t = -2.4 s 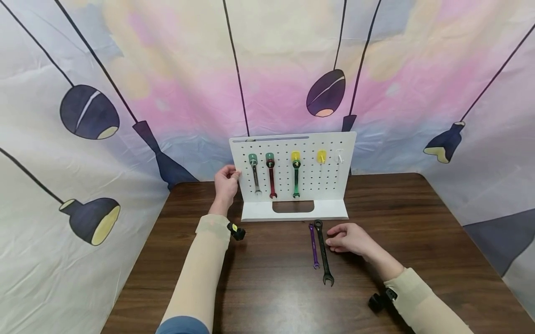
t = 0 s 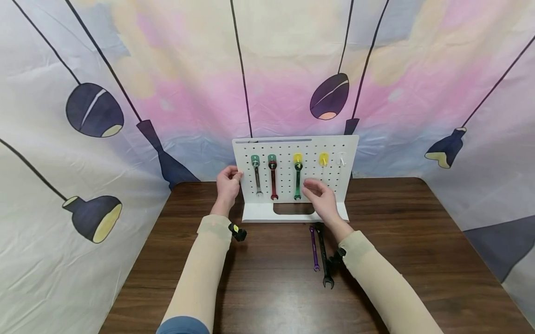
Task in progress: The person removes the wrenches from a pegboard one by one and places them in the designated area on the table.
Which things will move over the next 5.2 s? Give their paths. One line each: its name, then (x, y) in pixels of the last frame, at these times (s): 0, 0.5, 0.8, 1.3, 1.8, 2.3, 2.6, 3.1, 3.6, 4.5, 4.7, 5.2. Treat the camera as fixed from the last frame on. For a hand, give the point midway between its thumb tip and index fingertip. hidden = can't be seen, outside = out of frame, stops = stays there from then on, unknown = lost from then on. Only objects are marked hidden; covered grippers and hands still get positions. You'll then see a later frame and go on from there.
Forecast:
green wrench: (298, 183) (298, 183) (298, 183) (297, 183) (298, 183) (298, 183) (300, 184) (300, 186) (301, 190) (304, 194) stops
right hand: (297, 185) (295, 183) (294, 183) (294, 183) (291, 182) (292, 183) (292, 185) (292, 187) (294, 190) (298, 195) stops

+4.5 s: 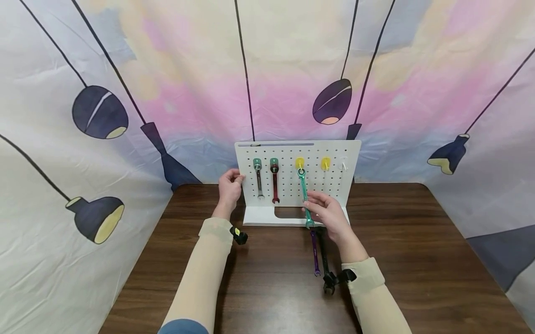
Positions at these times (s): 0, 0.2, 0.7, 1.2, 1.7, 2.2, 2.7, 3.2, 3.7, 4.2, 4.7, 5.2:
green wrench: (305, 198) (304, 198) (306, 199) (303, 199) (303, 199) (303, 197) (304, 196) (309, 200) (317, 208) (328, 223) (339, 244) (338, 252)
right hand: (299, 198) (300, 199) (300, 200) (298, 202) (297, 202) (298, 200) (298, 200) (302, 203) (309, 211) (321, 224) (331, 244) (330, 254)

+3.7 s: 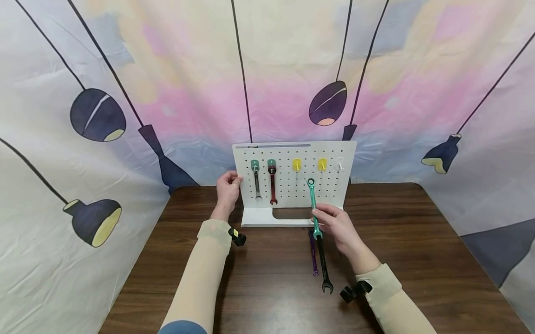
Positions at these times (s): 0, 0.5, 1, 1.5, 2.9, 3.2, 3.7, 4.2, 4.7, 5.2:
green wrench: (314, 208) (326, 223) (337, 243) (335, 252) (333, 256) stops
right hand: (307, 211) (318, 224) (329, 244) (328, 253) (326, 258) (326, 258) (326, 258) (326, 258) (327, 259) (327, 253)

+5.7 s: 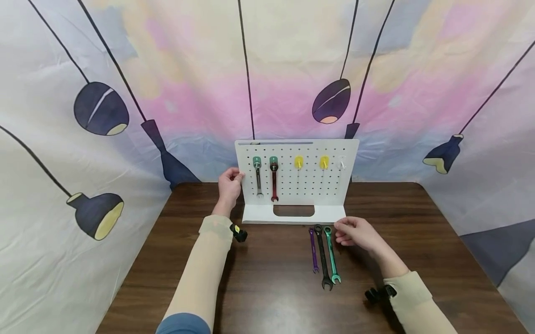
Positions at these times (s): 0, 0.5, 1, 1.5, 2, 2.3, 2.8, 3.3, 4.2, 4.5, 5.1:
red wrench: (274, 183) (274, 183) (274, 183) (274, 183) (274, 183) (274, 183) (274, 183) (273, 184) (274, 187) (275, 189) (274, 194)
right hand: (329, 228) (301, 211) (279, 193) (275, 185) (273, 186) (272, 186) (270, 183) (268, 184) (266, 187) (267, 188) (266, 195)

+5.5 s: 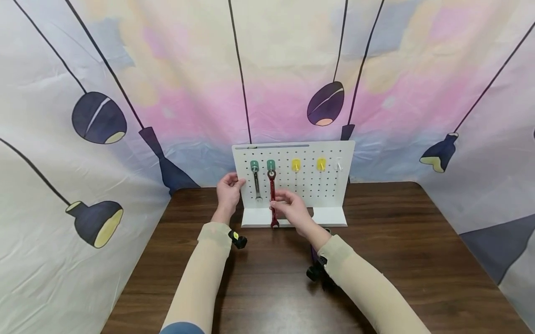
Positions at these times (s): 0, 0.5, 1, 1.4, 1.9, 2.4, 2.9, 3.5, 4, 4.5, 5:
red wrench: (273, 199) (273, 198) (273, 198) (274, 199) (288, 209) (306, 219) (319, 224) (334, 235) (343, 245) (344, 252) (343, 255)
right hand: (265, 199) (265, 199) (264, 198) (265, 200) (280, 209) (298, 217) (311, 223) (327, 229) (335, 239) (335, 245) (334, 247)

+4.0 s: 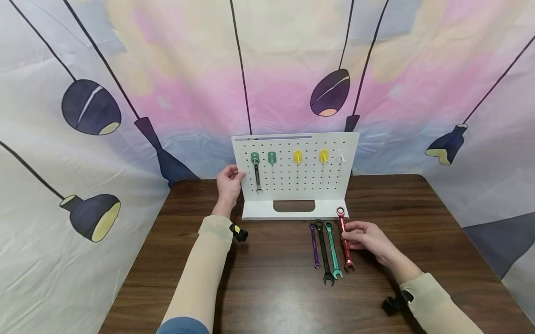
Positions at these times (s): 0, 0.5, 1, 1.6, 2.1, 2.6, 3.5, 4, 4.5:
right hand: (337, 233) (337, 240) (336, 242) (336, 243) (336, 244) (337, 244) (337, 243) (338, 241) (339, 231)

